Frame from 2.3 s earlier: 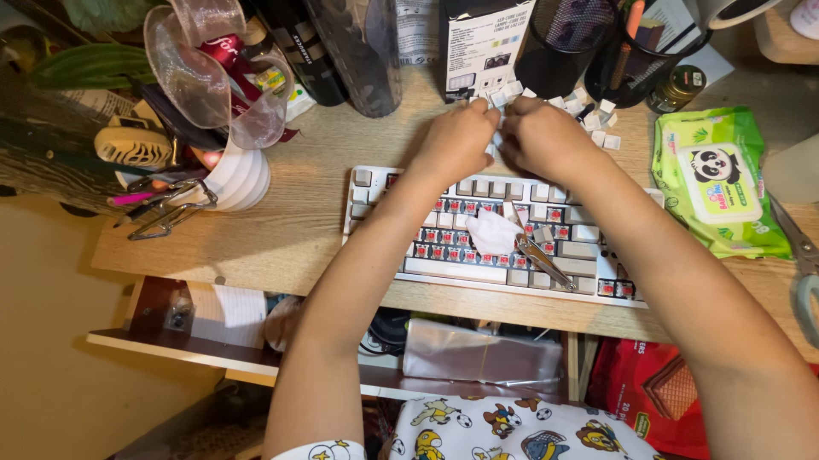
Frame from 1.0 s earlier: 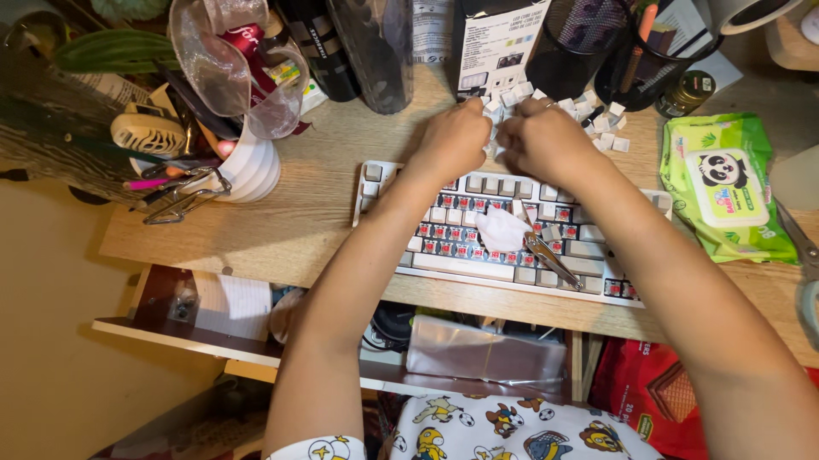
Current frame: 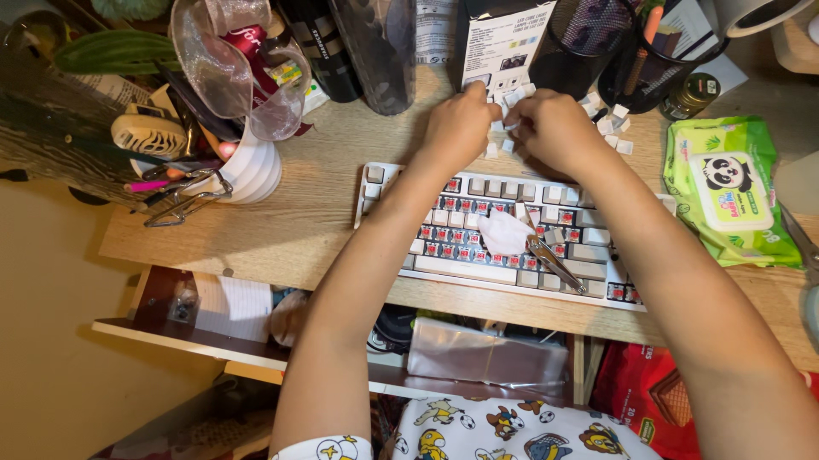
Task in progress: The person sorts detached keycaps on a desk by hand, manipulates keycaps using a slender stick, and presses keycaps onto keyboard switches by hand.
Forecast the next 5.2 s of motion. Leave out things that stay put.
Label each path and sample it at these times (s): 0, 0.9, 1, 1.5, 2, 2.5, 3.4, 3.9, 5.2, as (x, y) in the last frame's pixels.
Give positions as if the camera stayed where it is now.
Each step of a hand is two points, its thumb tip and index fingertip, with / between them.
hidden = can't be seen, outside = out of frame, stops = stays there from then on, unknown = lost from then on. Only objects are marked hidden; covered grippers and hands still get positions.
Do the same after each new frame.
pile of white keycaps: (518, 112) (561, 106) (561, 104) (553, 111) (493, 124) (571, 115) (510, 119) (510, 119) (529, 124)
left hand: (479, 130)/(497, 119) (464, 148)/(467, 135) (462, 145)/(465, 132) (455, 119)/(459, 119) (465, 125)/(468, 114) (457, 118)/(462, 112) (481, 111)/(492, 101) (490, 119)/(487, 118) (501, 112)/(515, 103)
right hand: (516, 132)/(513, 123) (487, 140)/(483, 123) (485, 142)/(479, 127) (489, 143)/(479, 128) (496, 108)/(490, 101) (490, 125)/(486, 122) (523, 99)/(515, 92) (525, 111)/(515, 103) (549, 104)/(540, 93)

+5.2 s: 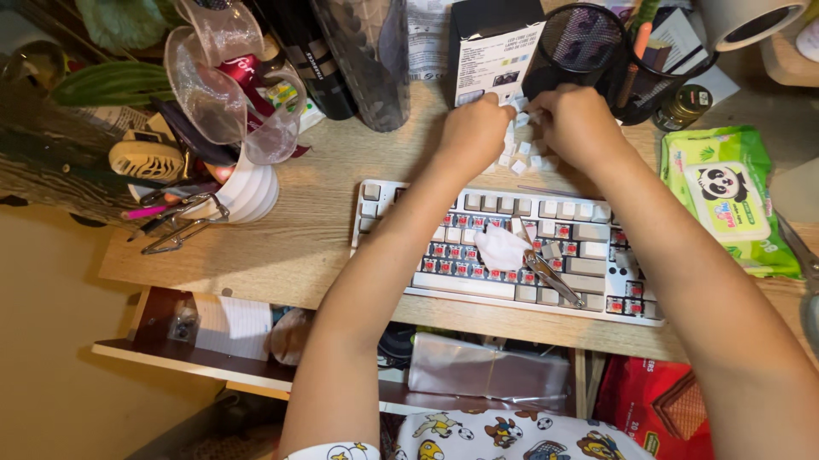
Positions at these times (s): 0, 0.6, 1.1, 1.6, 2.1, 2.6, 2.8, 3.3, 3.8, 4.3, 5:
pile of white keycaps: (522, 138) (515, 138) (503, 136) (505, 135) (505, 135) (511, 139) (515, 139) (513, 145) stops
left hand: (495, 126)/(509, 118) (498, 120)/(502, 115) (483, 123)/(469, 126) (487, 134)/(478, 136) (482, 134)/(477, 133) (480, 140)/(483, 136) (490, 142)/(483, 136) (493, 117)/(496, 113) (481, 121)/(485, 112) (501, 116)/(493, 113) (479, 122)/(480, 121)
right hand: (541, 119)/(533, 108) (522, 133)/(530, 122) (523, 147)/(522, 128) (522, 141)/(516, 128) (523, 151)/(524, 135) (533, 139)/(521, 131) (532, 132)/(523, 119) (524, 135)/(512, 109) (519, 142)/(509, 112) (528, 127)/(516, 121) (529, 125)/(522, 125)

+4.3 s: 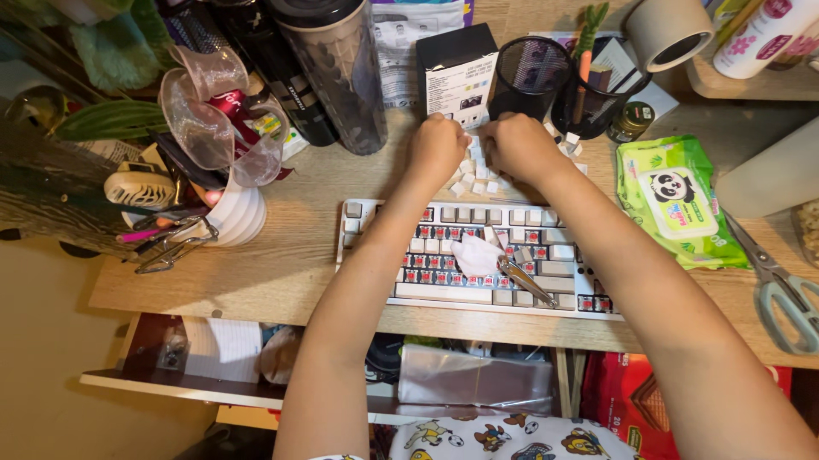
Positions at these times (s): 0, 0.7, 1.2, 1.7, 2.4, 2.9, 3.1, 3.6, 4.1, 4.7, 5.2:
black and white cardboard box: (457, 79) (457, 79) (457, 79) (457, 79) (452, 79) (417, 83) stops
pile of white keycaps: (477, 167) (478, 168) (470, 168) (476, 166) (481, 176) (476, 169) (482, 172) (496, 164) (494, 173) (490, 174) (488, 178)
left hand: (468, 138)/(461, 136) (449, 145)/(450, 144) (444, 146)/(445, 150) (444, 140)/(447, 136) (462, 139)/(469, 120) (447, 138)/(447, 115) (458, 140)/(459, 128) (477, 140)/(485, 134) (479, 145)/(484, 141) (473, 144)/(484, 130) (475, 155)/(478, 155)
right hand: (493, 147)/(482, 142) (494, 145)/(487, 146) (482, 151)/(472, 144) (497, 154)/(494, 141) (485, 140)/(489, 122) (485, 143)/(470, 107) (479, 138)/(477, 104) (506, 134)/(499, 125) (505, 153)/(507, 145) (510, 161)/(500, 148) (498, 172)/(489, 166)

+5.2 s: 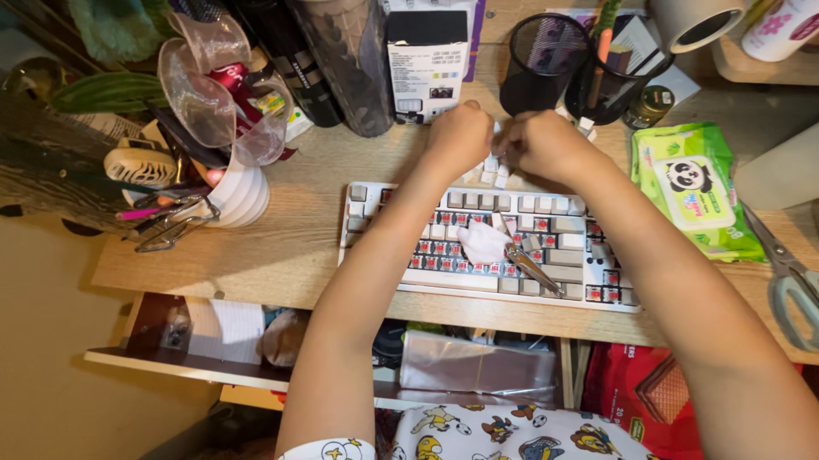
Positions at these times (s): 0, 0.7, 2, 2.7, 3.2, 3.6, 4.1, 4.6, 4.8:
pile of white keycaps: (496, 164) (482, 156) (481, 161) (480, 159) (489, 157) (492, 156) (514, 151) (468, 152) (471, 151)
left hand: (484, 140)/(487, 140) (462, 137)/(465, 128) (466, 152)/(468, 150) (464, 134)/(470, 125) (469, 121)/(471, 120) (475, 123)/(477, 116) (496, 105)/(503, 103) (538, 135)/(549, 131) (543, 145)/(555, 128)
right hand: (508, 157)/(499, 150) (499, 156)/(493, 150) (489, 159)/(484, 151) (495, 149)/(494, 127) (503, 138)/(486, 106) (503, 141)/(482, 106) (565, 121)/(549, 113) (590, 132)/(574, 122) (577, 148)/(571, 138)

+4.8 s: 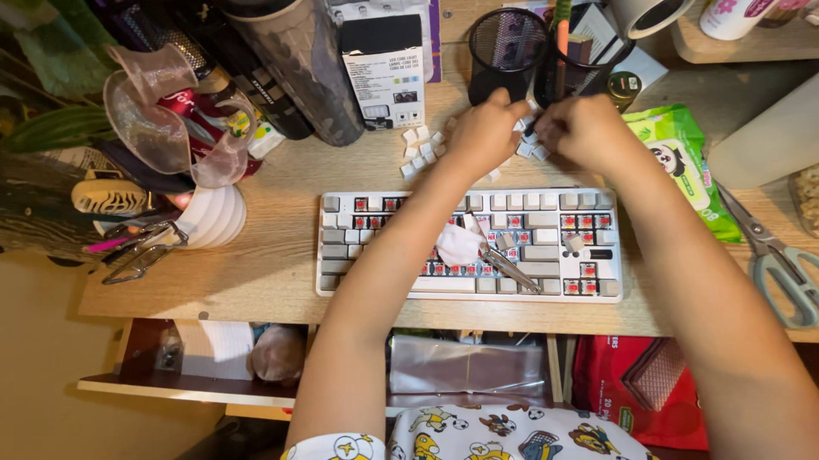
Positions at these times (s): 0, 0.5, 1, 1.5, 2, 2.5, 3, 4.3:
pile of white keycaps: (442, 147) (434, 147) (444, 145) (449, 146) (462, 142) (465, 138) (464, 145) (461, 144)
left hand: (513, 135)/(523, 117) (517, 141)/(520, 125) (516, 159)/(527, 150) (525, 153)/(535, 151) (543, 155)/(546, 140) (543, 146)/(549, 137) (546, 143)/(553, 138) (546, 120)/(541, 122)
right hand: (545, 135)/(539, 126) (536, 143)/(535, 130) (556, 155)/(552, 153) (563, 149)/(554, 139) (575, 156)/(566, 140) (578, 153)/(572, 138) (582, 146)/(571, 139) (570, 138)/(568, 127)

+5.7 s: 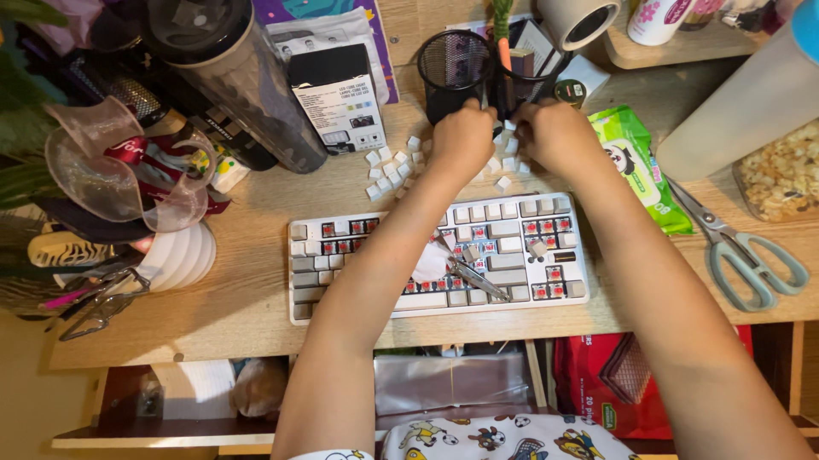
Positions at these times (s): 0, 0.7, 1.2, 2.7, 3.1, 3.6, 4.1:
pile of white keycaps: (415, 164) (413, 158) (413, 159) (407, 164) (469, 163) stops
left hand: (484, 132)/(489, 122) (490, 135)/(485, 131) (490, 139)/(503, 135) (474, 141)/(473, 139) (459, 137)/(461, 138) (463, 148)/(467, 149) (458, 131)/(463, 124)
right hand: (520, 131)/(518, 121) (522, 149)/(525, 127) (526, 134)/(524, 121) (513, 137)/(493, 129) (495, 133)/(487, 128) (500, 132)/(488, 124) (493, 162)/(482, 151)

